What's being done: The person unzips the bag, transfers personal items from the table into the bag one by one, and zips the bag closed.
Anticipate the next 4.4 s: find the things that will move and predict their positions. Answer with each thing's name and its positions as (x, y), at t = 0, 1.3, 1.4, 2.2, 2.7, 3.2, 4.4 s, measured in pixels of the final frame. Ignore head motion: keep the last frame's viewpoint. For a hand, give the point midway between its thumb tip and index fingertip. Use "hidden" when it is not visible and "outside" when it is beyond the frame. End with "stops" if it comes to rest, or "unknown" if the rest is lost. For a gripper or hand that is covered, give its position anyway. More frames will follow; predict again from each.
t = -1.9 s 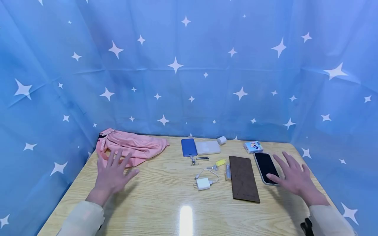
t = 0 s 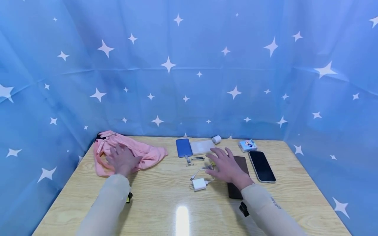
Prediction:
pink zippered waist bag: (129, 153) (153, 186) (153, 186) (153, 186) (150, 189) (155, 189) (162, 189)
left hand: (137, 152) (164, 159) (166, 154) (167, 151) (161, 152) (169, 147) (176, 146)
right hand: (211, 164) (205, 164) (205, 164) (203, 165) (202, 166) (195, 161) (181, 152)

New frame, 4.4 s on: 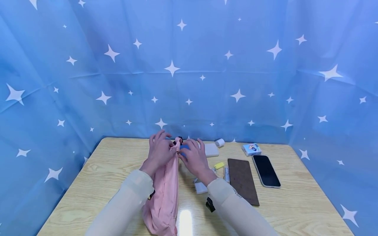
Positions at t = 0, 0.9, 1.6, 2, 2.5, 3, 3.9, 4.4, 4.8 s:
pink zippered waist bag: (164, 191) (164, 191) (165, 189) (165, 188) (167, 184) (167, 182) (166, 178) stops
left hand: (179, 149) (177, 149) (176, 146) (175, 145) (172, 142) (169, 142) (164, 140) (160, 140) (160, 140)
right hand: (183, 154) (185, 155) (188, 162) (187, 165) (189, 169) (191, 173) (194, 181) (197, 186) (198, 189)

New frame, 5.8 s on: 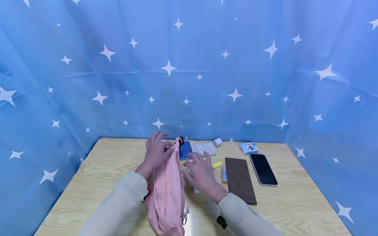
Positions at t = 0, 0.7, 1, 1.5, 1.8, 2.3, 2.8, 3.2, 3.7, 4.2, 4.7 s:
pink zippered waist bag: (167, 190) (169, 191) (168, 190) (168, 191) (169, 191) (170, 191) (168, 180) (169, 178) (166, 181) (162, 178) (160, 177)
left hand: (178, 147) (183, 149) (184, 146) (178, 156) (179, 159) (177, 167) (166, 156) (162, 155) (163, 156) (158, 155) (155, 156)
right hand: (187, 169) (188, 171) (187, 167) (186, 164) (187, 164) (189, 166) (197, 166) (197, 164) (192, 164) (207, 160) (224, 160)

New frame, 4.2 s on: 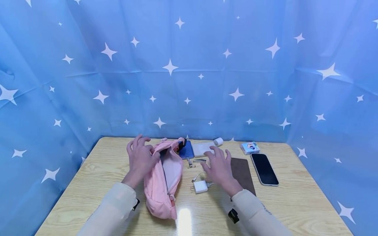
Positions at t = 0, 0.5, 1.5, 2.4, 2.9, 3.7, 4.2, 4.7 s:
small silver lipstick tube: hidden hidden (225, 172) (224, 171) (213, 167) (188, 161) (175, 162) (172, 169)
right hand: (208, 159) (225, 160) (229, 172) (228, 172) (218, 167) (192, 161) (179, 163) (176, 168)

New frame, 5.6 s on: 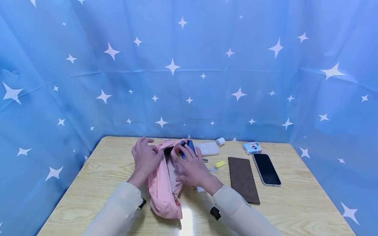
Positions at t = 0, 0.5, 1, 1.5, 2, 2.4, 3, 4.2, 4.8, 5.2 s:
white charger with cable: (201, 189) (201, 189) (201, 189) (201, 189) (202, 186) (202, 182) (202, 164) (171, 147) (172, 160) (171, 166)
left hand: (165, 153) (162, 155) (164, 164) (163, 167) (163, 166) (163, 164) (165, 162) (164, 156) stops
right hand: (179, 169) (199, 168) (209, 177) (211, 185) (211, 187) (211, 184) (211, 166) (181, 148) (182, 161) (181, 165)

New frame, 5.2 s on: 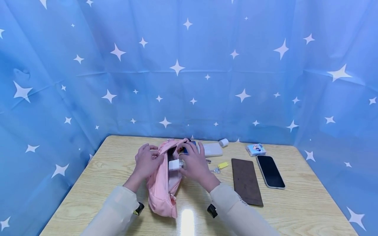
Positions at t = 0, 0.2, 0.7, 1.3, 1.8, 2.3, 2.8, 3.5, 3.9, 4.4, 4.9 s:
pink zippered waist bag: (165, 177) (165, 177) (165, 178) (166, 178) (176, 175) (176, 175) (174, 174) stops
left hand: (167, 157) (168, 157) (169, 157) (171, 157) (177, 153) (173, 156) (170, 157) stops
right hand: (184, 165) (181, 165) (181, 162) (191, 163) (186, 153) (186, 154) (187, 154) (192, 158) (192, 159) (223, 161) (224, 167)

